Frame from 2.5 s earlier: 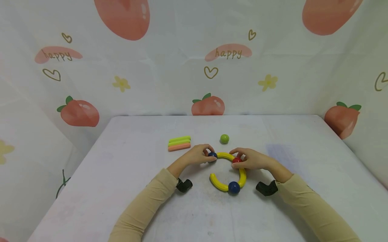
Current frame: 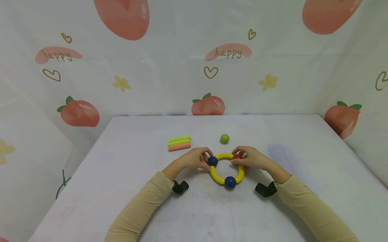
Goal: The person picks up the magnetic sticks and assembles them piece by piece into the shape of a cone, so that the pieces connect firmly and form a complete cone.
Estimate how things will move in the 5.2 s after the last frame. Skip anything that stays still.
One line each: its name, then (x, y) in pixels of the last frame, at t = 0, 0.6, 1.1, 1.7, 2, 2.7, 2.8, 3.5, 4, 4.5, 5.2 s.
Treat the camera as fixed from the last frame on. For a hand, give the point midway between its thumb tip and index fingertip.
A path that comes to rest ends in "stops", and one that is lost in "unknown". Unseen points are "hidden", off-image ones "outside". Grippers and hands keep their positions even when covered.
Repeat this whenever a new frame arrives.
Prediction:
blue magnetic ball: (213, 161) (210, 158) (210, 156) stops
left hand: (210, 164) (208, 158) (209, 159) (209, 156) (207, 155) (188, 145) (185, 145) (181, 146) (180, 148) (180, 152) (186, 148)

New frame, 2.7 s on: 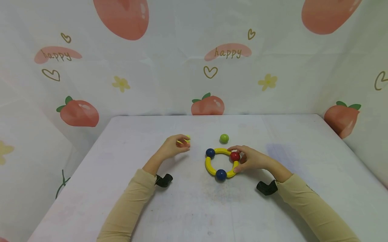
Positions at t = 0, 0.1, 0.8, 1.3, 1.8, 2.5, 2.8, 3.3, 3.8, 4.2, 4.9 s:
orange straight magnetic stick: (187, 145) (187, 145) (182, 147) (181, 148) (181, 152) (185, 149) (188, 148) (193, 147) (200, 145) (205, 144) (209, 142)
left hand: (187, 145) (185, 144) (180, 146) (179, 148) (180, 151) (186, 147) (188, 147) (194, 147) (200, 144) (204, 143) (209, 142)

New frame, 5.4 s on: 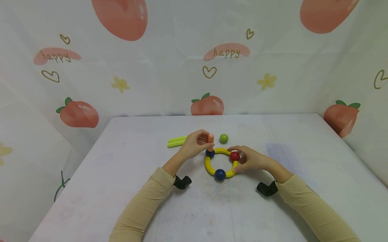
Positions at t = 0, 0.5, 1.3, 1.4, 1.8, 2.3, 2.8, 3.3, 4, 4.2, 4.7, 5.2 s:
blue magnetic ball: (210, 153) (210, 153) (211, 153) (212, 153) (217, 151) (222, 151) (226, 151) stops
orange straight magnetic stick: (210, 143) (211, 142) (212, 142) (213, 142) (218, 140) (224, 139) (227, 140) stops
lime straight magnetic stick: (176, 144) (176, 144) (176, 144) (176, 144) (176, 144) (176, 144) (176, 144) (176, 144) (179, 144) (179, 145) (181, 144) (186, 144)
left hand: (211, 141) (211, 141) (211, 142) (211, 142) (207, 144) (199, 144) (188, 141) (180, 140) (175, 146) (175, 147) (178, 147) (183, 147)
right hand: (229, 161) (230, 162) (230, 169) (230, 170) (231, 172) (231, 175) (232, 176) (231, 176) (232, 176) (232, 174) (234, 169) (233, 167)

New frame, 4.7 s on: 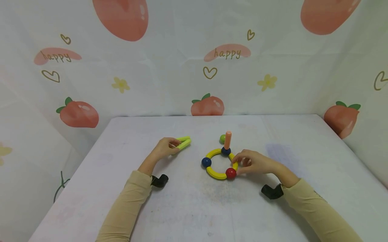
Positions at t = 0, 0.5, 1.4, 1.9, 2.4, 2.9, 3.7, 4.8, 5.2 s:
lime straight magnetic stick: (182, 145) (188, 146) (192, 144) (193, 145) (195, 145) (197, 145) (203, 145) stops
left hand: (178, 147) (183, 147) (188, 149) (190, 148) (193, 147) (196, 147) (202, 147) stops
right hand: (234, 170) (233, 167) (233, 166) (232, 166) (231, 167) (230, 168) (229, 169) (230, 166) (232, 160)

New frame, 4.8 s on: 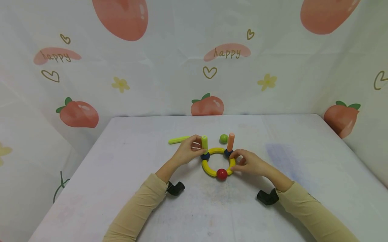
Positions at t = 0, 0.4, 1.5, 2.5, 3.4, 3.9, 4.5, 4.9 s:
blue magnetic ball: (229, 153) (228, 153) (228, 153) (233, 158) stops
orange straight magnetic stick: (230, 142) (231, 142) (230, 142) (235, 147) stops
left hand: (204, 147) (203, 148) (201, 149) (192, 143) (176, 137) (173, 143) (176, 142) (179, 142)
right hand: (230, 165) (232, 159) (228, 157) (230, 161) stops

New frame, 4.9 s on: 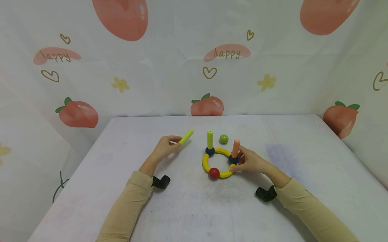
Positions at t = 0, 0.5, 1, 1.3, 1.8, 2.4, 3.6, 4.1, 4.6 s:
lime straight magnetic stick: (186, 138) (189, 136) (190, 137) (194, 142) (201, 148) (205, 151) (208, 157) stops
left hand: (179, 142) (183, 142) (188, 144) (193, 148) (201, 154) (204, 158) (207, 165) (207, 166) (206, 169)

